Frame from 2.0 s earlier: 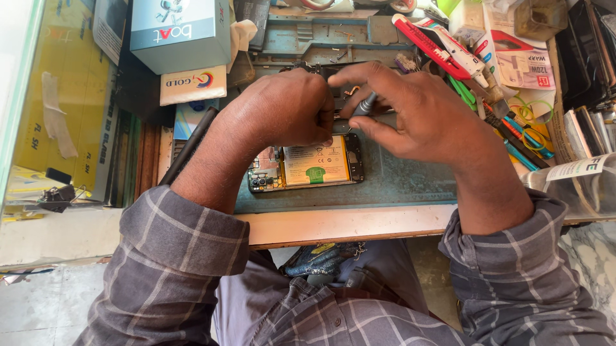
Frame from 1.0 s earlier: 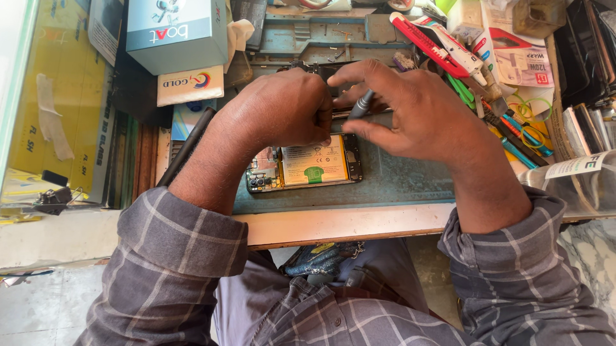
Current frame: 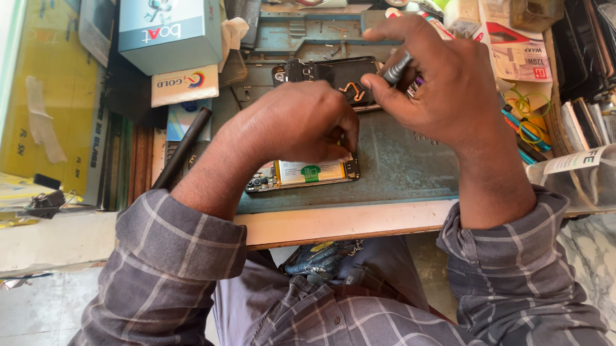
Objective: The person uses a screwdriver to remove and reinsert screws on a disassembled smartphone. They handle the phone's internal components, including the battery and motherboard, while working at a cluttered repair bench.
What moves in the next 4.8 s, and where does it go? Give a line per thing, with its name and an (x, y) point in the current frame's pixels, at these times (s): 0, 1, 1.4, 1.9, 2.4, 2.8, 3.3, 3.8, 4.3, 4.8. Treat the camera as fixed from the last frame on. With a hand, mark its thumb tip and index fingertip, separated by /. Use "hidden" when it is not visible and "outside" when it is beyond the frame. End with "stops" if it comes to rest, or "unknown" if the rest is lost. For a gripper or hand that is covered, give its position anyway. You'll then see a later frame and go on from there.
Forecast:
gray precision screwdriver: (397, 69) (432, 38) (430, 42) (421, 53) (418, 52) (420, 51) (409, 51) (403, 56) (376, 111) (359, 139)
left hand: (340, 152)/(342, 149) (353, 100)/(346, 91) (349, 103)/(344, 92) (343, 68)/(342, 73) (342, 65)/(343, 73) (344, 63)/(343, 74) (341, 66)/(337, 74) (347, 75)/(351, 80) (327, 121)/(319, 101) (317, 136)/(316, 115)
right hand: (372, 83)/(381, 40) (404, 41)/(435, 14) (404, 44)/outside (389, 62)/(435, 9) (379, 63)/(430, 8) (384, 60)/(435, 5) (390, 64)/outside (380, 66)/(417, 2) (359, 131)/(343, 90) (349, 160)/(328, 137)

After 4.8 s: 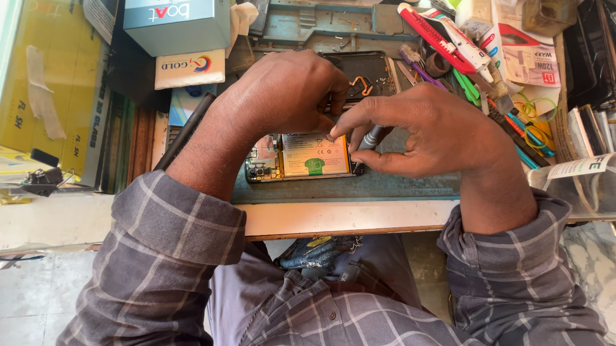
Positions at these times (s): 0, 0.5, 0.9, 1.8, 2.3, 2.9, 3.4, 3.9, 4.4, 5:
gray precision screwdriver: (373, 136) (371, 146) (365, 150) (374, 137) (367, 145) (366, 141) (367, 150) (365, 148) (367, 153) (388, 110)
right hand: (362, 157)/(342, 132) (365, 170)/(358, 149) (372, 171)/(340, 153) (360, 167)/(349, 135) (372, 170)/(345, 142) (359, 163)/(339, 133) (360, 178)/(343, 152) (366, 174)/(344, 144) (362, 180)/(346, 159) (369, 149)/(352, 93)

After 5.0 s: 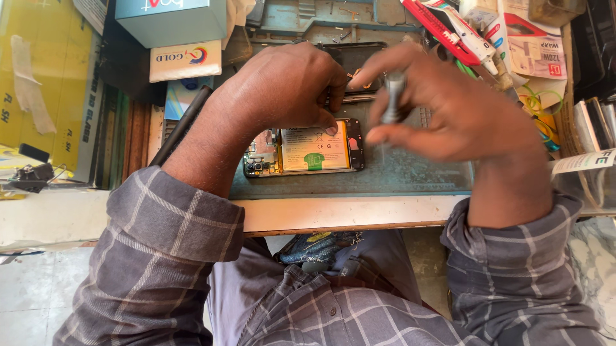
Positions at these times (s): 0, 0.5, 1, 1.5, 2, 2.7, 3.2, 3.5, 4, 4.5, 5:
gray precision screwdriver: (393, 102) (429, 136) stops
opened smartphone with exposed battery: (303, 148) (303, 148) (309, 142) outside outside (394, 42) (394, 36) (388, 39) (380, 46) (372, 51) (380, 48)
left hand: (327, 129)/(327, 107) (338, 74)/(325, 54) (338, 37)/(313, 22) outside outside (372, 19)/(377, 1) outside/(368, 4) outside/(358, 12) outside outside outside
right hand: (372, 142)/(355, 85) (373, 143)/(384, 115) (347, 171)/(326, 102) (379, 70)/outside (414, 22)/outside (440, 3)/(423, 28) (440, 0)/(422, 21) (434, 3)/(420, 29) (415, 17)/(417, 37) (402, 25)/(406, 38) (418, 16)/(411, 32)

